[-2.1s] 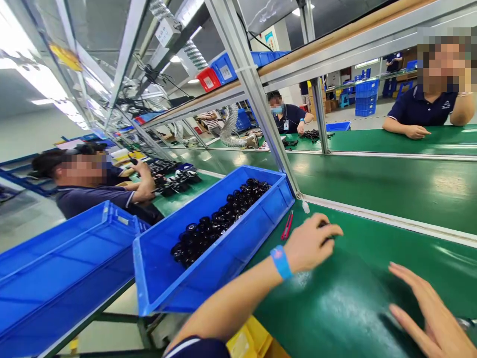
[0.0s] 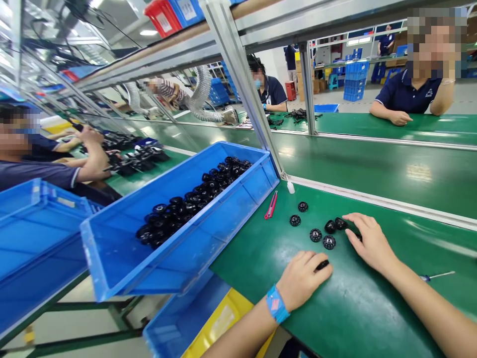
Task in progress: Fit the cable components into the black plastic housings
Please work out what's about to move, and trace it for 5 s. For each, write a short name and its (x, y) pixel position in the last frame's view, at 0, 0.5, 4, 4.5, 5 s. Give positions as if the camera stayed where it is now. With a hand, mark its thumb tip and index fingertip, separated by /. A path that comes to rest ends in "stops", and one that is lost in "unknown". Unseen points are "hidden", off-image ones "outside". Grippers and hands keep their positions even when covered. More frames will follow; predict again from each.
handful of round black housings: (329, 237) (331, 235) (296, 215) stops
handful of round black housings: hidden hidden hidden (229, 194) (206, 168)
left hand: (326, 272)/(332, 270) (330, 240)/(329, 227) unknown
right hand: (342, 235)/(341, 222) (342, 221)/(342, 216) unknown

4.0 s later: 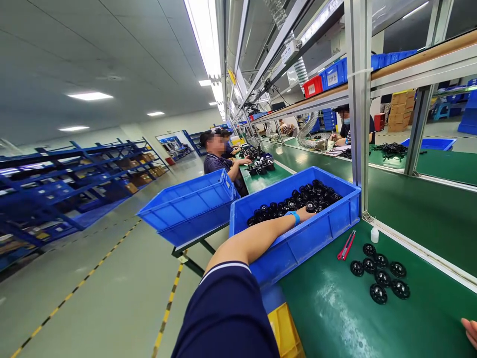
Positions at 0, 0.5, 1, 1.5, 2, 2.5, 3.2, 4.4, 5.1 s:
handful of round black housings: hidden (313, 209) (309, 187) outside outside outside outside outside outside

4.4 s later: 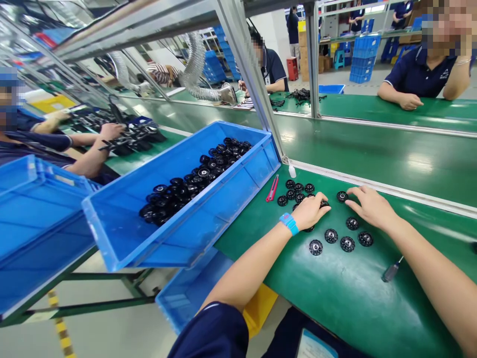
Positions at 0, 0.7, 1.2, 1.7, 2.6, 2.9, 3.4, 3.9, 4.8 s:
small screwdriver: (394, 268) (394, 268) (394, 268) (394, 268) (393, 242) (365, 216) (352, 220) stops
black cable with round component: hidden hidden hidden hidden outside outside outside outside (473, 255)
handful of round black housings: (339, 227) (341, 223) (318, 213) (301, 213) (299, 206) stops
left hand: (329, 208)/(329, 201) (362, 263)/(360, 243) (349, 217)/(349, 202) (330, 252)/(334, 223) (347, 229)/(354, 206) (370, 240)/(387, 233) (370, 228)/(378, 218) outside (474, 264)/outside
right hand: (345, 205)/(346, 196) (340, 196)/(341, 191) (381, 199)/(382, 194) (399, 263)/(391, 248) (371, 243)/(373, 227) (463, 242)/(472, 235) (474, 250)/outside outside outside

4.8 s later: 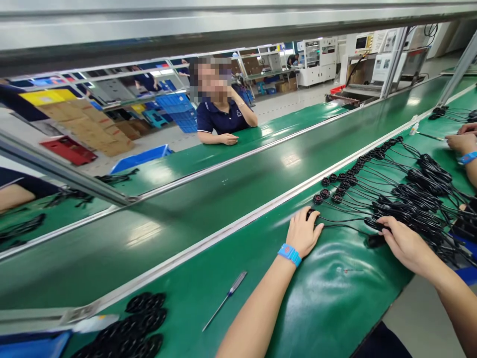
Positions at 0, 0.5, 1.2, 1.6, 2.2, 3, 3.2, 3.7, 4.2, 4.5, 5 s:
black cable with round component: (315, 223) (288, 251) (288, 252) (289, 254) (250, 290) (234, 321) (236, 320) (246, 328) (249, 336) (251, 334) (243, 324)
black cable with round component: (310, 213) (278, 241) (283, 238) (301, 224) stops
left hand: (320, 225)/(318, 215) (292, 257)/(285, 235) (296, 262)/(289, 243) (294, 261)/(290, 245) (259, 291)/(257, 277) (250, 336)/(253, 302) (242, 334)/(252, 301) (242, 332)/(267, 309) (242, 328)/(277, 316) (247, 324)/(278, 316) (240, 322)/(268, 304)
right hand: (383, 232)/(376, 226) (355, 232)/(349, 221) (356, 229)/(352, 217) (375, 256)/(371, 237) (307, 264)/(302, 247) (280, 307)/(273, 312) (282, 309)/(274, 313) (305, 320)/(270, 330) (301, 325)/(270, 339) (295, 325)/(269, 339) (278, 333)/(268, 318)

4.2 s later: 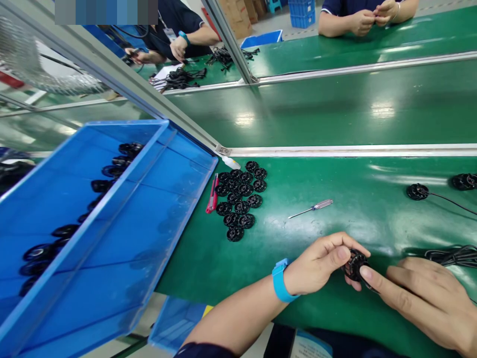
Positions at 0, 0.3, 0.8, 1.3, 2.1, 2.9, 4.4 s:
black cable with round component: (356, 266) (355, 264) (354, 253) (356, 251) (348, 247) (353, 240) (353, 241)
left hand: (348, 251)/(366, 259) (353, 252)/(366, 260) (347, 245)/(360, 243) (353, 248)/(365, 239) (355, 254)/(361, 241) (359, 257)/(359, 226) (364, 258)/(360, 225)
right hand: (394, 292)/(366, 279) (383, 283)/(361, 276) (376, 282)/(370, 261) (380, 263)/(376, 265) (368, 260)/(365, 260) (372, 254)/(368, 248) (380, 255)/(379, 254)

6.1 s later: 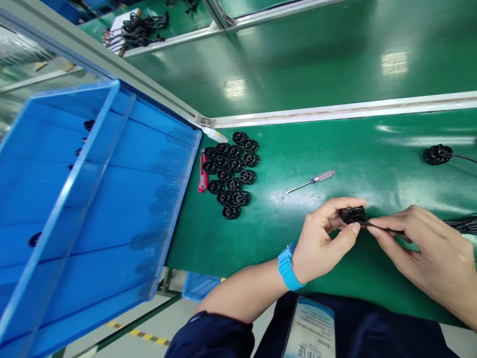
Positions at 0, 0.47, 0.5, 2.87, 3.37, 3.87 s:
white glue bottle: (215, 135) (215, 135) (215, 135) (215, 135) (221, 132) (352, 124)
left hand: (362, 228)/(364, 205) (363, 228)/(366, 206) (363, 229)/(366, 204) (381, 228)/(375, 203) unknown
right hand: (373, 227)/(374, 229) (372, 227)/(374, 229) (372, 227)/(375, 228) (271, 148)/(276, 133) (222, 134)/(227, 125) (390, 123)/(370, 131)

